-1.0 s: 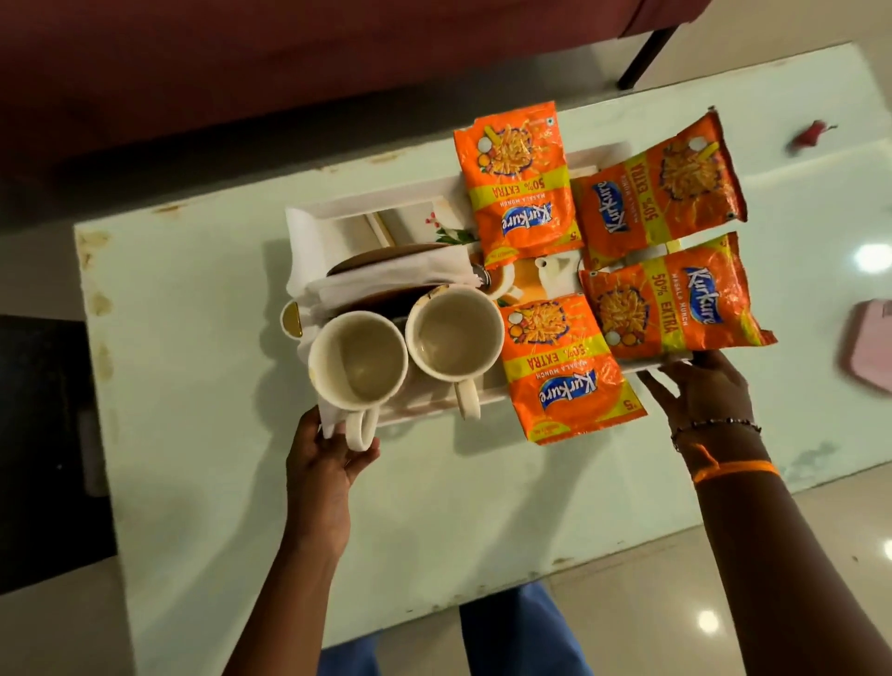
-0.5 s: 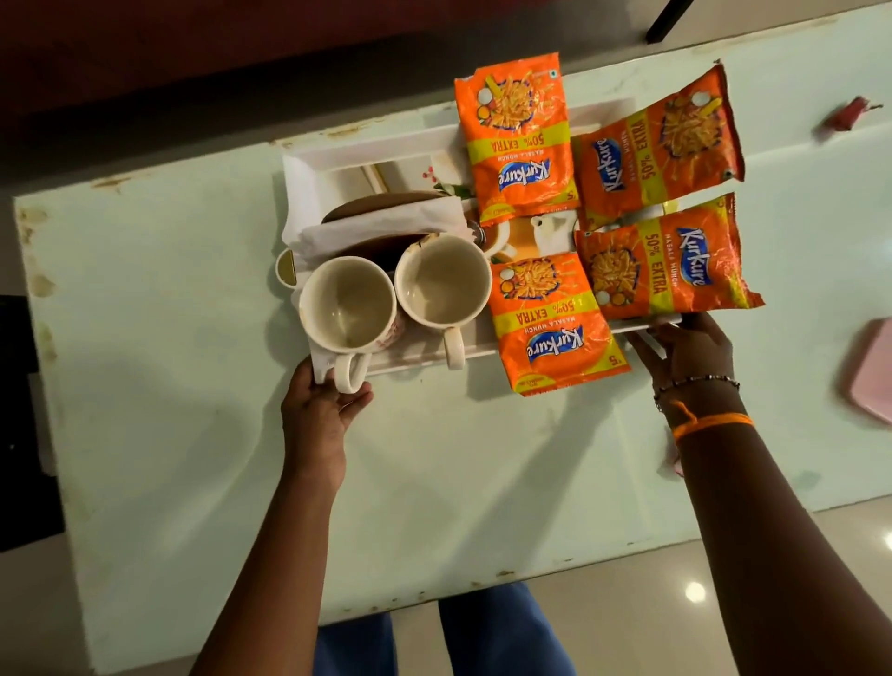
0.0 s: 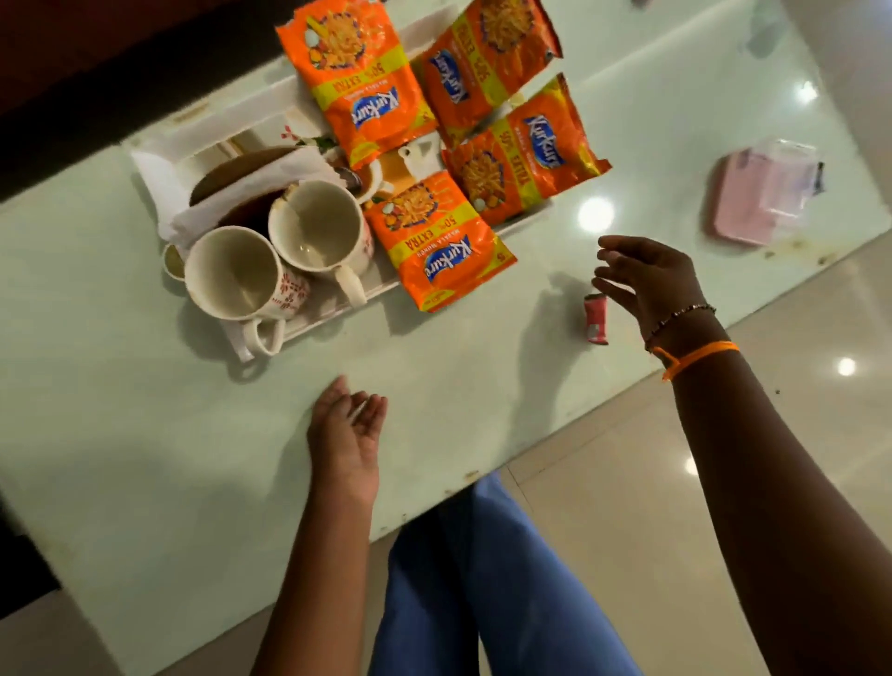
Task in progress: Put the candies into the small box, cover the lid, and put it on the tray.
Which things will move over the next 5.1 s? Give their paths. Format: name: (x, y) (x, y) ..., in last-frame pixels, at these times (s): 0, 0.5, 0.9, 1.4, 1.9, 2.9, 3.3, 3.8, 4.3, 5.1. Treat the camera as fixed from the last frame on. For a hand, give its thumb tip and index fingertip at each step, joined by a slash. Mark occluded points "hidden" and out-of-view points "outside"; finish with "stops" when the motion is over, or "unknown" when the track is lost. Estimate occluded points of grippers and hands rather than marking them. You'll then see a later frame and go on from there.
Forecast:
small clear plastic box: (780, 181) (780, 181) (780, 181) (759, 154) (713, 237) (704, 125) (695, 102) (697, 137) (588, 311) (612, 289)
pink box lid: (746, 199) (746, 199) (746, 199) (761, 130) (712, 198) (720, 195) stops
brown and blue wrapped candy: (818, 178) (818, 178) (822, 174) (826, 168) (831, 162) (718, 111) (708, 84) (716, 111) (601, 284) hidden
red wrapped candy: outside outside outside outside outside outside (653, 6) (708, 121) (594, 296) hidden
red wrapped candy: (596, 319) (596, 319) (596, 319) (596, 319) (596, 319) (596, 319) (596, 319) (596, 319) (596, 319) (584, 290)
left hand: (352, 396)/(354, 376) (657, 310)/(683, 300) (738, 205)/(726, 215) (811, 141)/(729, 121) (770, 242)/(694, 195) (749, 156)/(689, 95) (745, 126)/(681, 65) (750, 161)/(689, 97) (622, 360)/(563, 289) (648, 332)/(589, 264)
right hand: (606, 259)/(596, 244) (752, 247)/(761, 233) (756, 170)/(818, 126) (848, 100)/(828, 95) (779, 154)/(758, 167) (750, 22)/(731, 13) (692, 12)/outside (761, 89)/(754, 76) (614, 307)/(610, 272) (674, 222)/(676, 193)

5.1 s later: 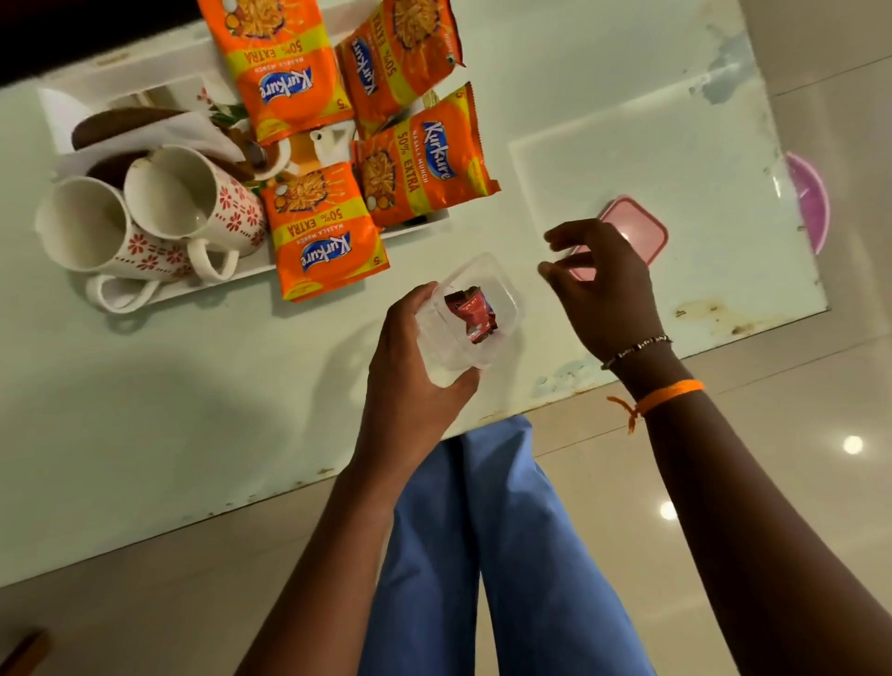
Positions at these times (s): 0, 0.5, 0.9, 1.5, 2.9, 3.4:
small clear plastic box: (467, 318) (514, 286) (557, 223) (564, 191) (110, 135) (127, 70)
pink box lid: (627, 237) (613, 243) (632, 170) (603, 166) (74, 116) (102, 52)
red wrapped candy: (472, 312) (506, 291) (535, 243) hidden hidden hidden
left hand: (486, 369)/(435, 287) (527, 339)/(480, 256) (577, 274)/(519, 193) (577, 233)/(554, 151) (23, 155)/(4, 110) (73, 93)/(47, 51)
right hand: (540, 262)/(551, 232) (576, 267)/(612, 202) (634, 190)/(659, 171) (582, 230)/(601, 162) (157, 90)/(165, 123) (180, 50)/(182, 38)

